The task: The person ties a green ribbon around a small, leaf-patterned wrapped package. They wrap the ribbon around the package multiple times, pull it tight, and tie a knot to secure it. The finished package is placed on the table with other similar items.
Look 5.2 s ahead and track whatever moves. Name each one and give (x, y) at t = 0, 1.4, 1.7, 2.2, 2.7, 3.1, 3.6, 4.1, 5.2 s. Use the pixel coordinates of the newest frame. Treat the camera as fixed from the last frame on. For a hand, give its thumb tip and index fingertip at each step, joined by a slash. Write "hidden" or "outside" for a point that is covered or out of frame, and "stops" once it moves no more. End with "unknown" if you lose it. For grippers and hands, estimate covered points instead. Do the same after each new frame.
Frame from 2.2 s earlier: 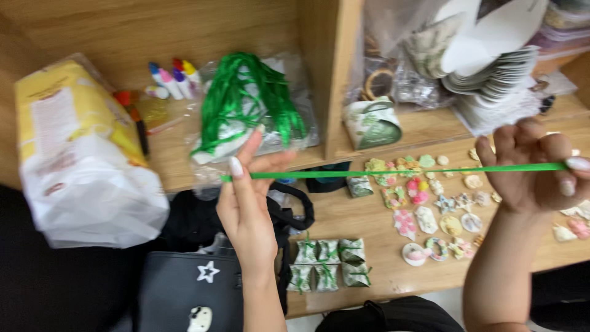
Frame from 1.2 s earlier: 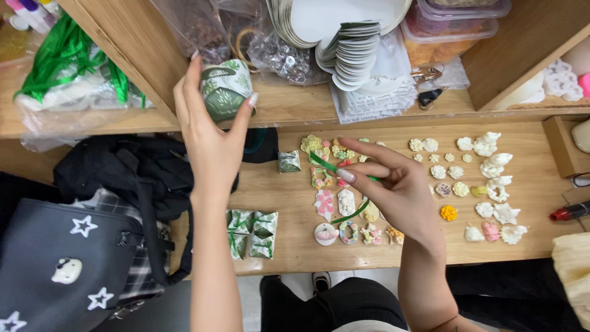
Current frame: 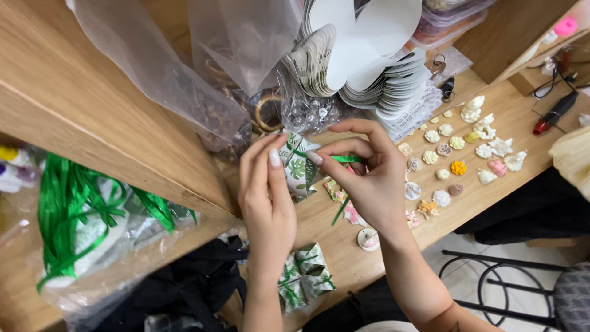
green satin ribbon: (345, 160) (316, 172) (319, 176) (293, 209) (274, 178) (275, 166) (282, 162) (321, 140) (311, 160)
leaf-patterned gift box: (297, 166) (301, 176) (301, 176) (291, 167) (305, 193) (312, 189) (324, 185) (321, 175) (318, 179)
left hand: (272, 156)/(281, 134) (274, 215)/(258, 203) (317, 205)/(270, 178) (304, 200)/(288, 179) (310, 204)/(285, 188) (311, 195)/(282, 170) (302, 177)/(299, 170) stops
right hand: (320, 158)/(335, 128) (346, 185)/(341, 166) (361, 201)/(349, 188) (321, 213)/(287, 211) (258, 164)/(244, 162) (264, 154)/(248, 149) (268, 143)/(248, 140) (351, 137)/(354, 128) (327, 159)/(322, 158)

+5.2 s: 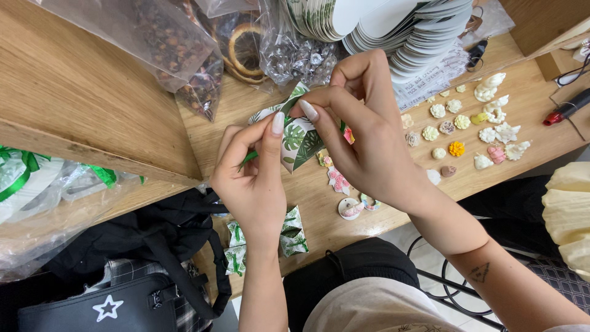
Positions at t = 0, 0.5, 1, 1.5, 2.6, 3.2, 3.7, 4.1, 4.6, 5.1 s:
green satin ribbon: (289, 105) (290, 105) (318, 102) (292, 118) (306, 146) (312, 139) (309, 173) (239, 121) (195, 136) (216, 104)
leaf-patterned gift box: (294, 132) (294, 129) (298, 126) (296, 128) (299, 124) (303, 126) (282, 127) (307, 138) (307, 143) (306, 137)
left hand: (279, 125)/(278, 116) (280, 125)/(277, 113) (280, 125)/(279, 118) (280, 122)/(279, 115) (278, 125)/(279, 117) (284, 126)/(282, 113) (280, 128)/(279, 111) (285, 135)/(279, 121) stops
right hand: (310, 107)/(304, 104) (314, 102)/(308, 101) (338, 127)/(341, 93) (310, 131)/(309, 111) (381, 226)/(379, 208) (335, 158)/(312, 157) (328, 173)/(319, 161) (256, 135)/(198, 92) (208, 158)/(183, 143) (229, 110)/(216, 102)

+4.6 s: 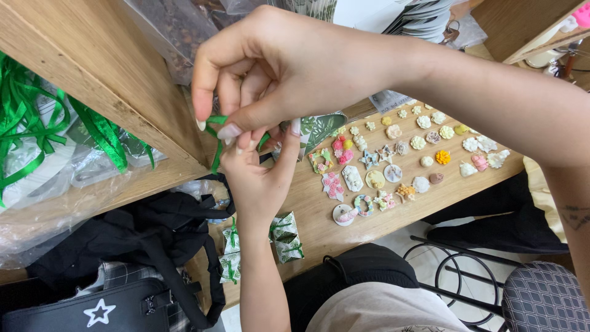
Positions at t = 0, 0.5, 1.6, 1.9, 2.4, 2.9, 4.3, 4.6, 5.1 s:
green satin ribbon: (218, 121) (234, 97) (230, 96) (225, 66) (276, 85) (290, 104) (295, 102) stops
leaf-patterned gift box: (313, 131) (313, 126) (313, 130) (315, 131) (311, 125) (302, 139) (300, 136) stops
left hand: (297, 127)/(285, 120) (295, 129)/(281, 117) (294, 120)/(285, 110) (297, 120)/(294, 110) (293, 127)/(290, 114) (281, 131)/(279, 124) (276, 127)/(276, 120) (278, 126)/(276, 117) (280, 122)/(278, 114)
right hand: (234, 132)/(213, 120) (246, 101)/(234, 94) (245, 93)/(226, 84) (250, 71)/(228, 50) (345, 99)/(334, 82) (315, 86)/(286, 89) (327, 100)/(319, 92) (323, 108)/(314, 101) (315, 96)/(307, 110)

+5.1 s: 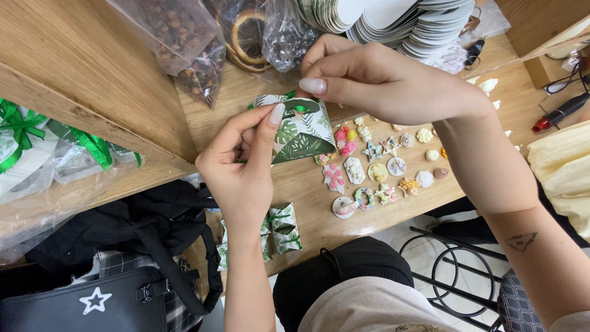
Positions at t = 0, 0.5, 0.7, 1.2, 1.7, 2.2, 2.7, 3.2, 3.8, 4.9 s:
green satin ribbon: (291, 95) (293, 95) (302, 93) (304, 101) (297, 96) (297, 106) (302, 110) (294, 104) (293, 97) (301, 95)
right hand: (313, 87)/(304, 101) (318, 86)/(315, 95) (320, 73)/(305, 59) (332, 101)/(303, 93) (316, 88)/(316, 82) (314, 87)/(311, 83) (325, 90)/(323, 88) (329, 106)/(321, 96) (326, 95)/(312, 89) (329, 113)/(319, 96)

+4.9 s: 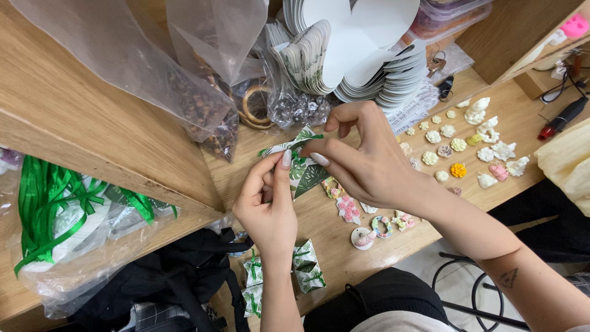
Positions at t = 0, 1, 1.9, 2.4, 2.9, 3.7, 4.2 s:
green satin ribbon: (297, 148) (302, 154) (303, 157) (303, 156) (301, 167) (288, 164) (282, 198)
leaf-patterned gift box: (301, 163) (306, 164) (299, 164) (298, 166) (301, 162) (291, 160) (287, 161)
left hand: (285, 160)/(283, 153) (278, 157)/(274, 153) (280, 156)/(280, 148) (280, 156)/(281, 149) (279, 151)/(281, 146) (273, 153)/(277, 144) (274, 157)/(277, 145)
right hand: (320, 158)/(310, 147) (436, 223)/(415, 185) (311, 183)/(338, 163) (319, 211)/(337, 177) outside/(344, 323) (305, 169)/(284, 183) (296, 180)/(281, 182)

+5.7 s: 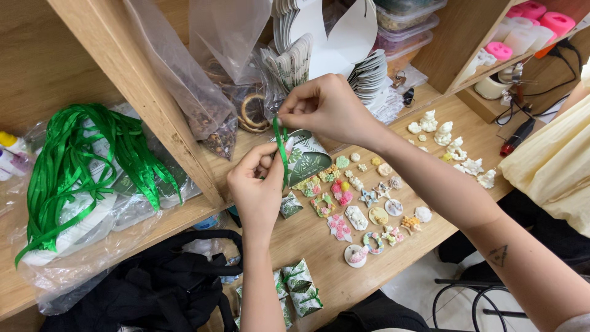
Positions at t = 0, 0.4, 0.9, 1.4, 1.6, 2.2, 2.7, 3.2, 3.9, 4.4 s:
green satin ribbon: (278, 134) (283, 135) (283, 133) (323, 120) (324, 122) (323, 126) (313, 129) (303, 160) (299, 168) (294, 170)
right hand: (285, 121)/(284, 117) (291, 126)/(289, 123) (291, 126)/(291, 122) (343, 93)/(344, 93) (375, 103)/(382, 84) (335, 139)/(307, 141) (327, 132)/(303, 141) (330, 161)/(318, 189) (327, 173)/(307, 159) (310, 169)/(297, 163)

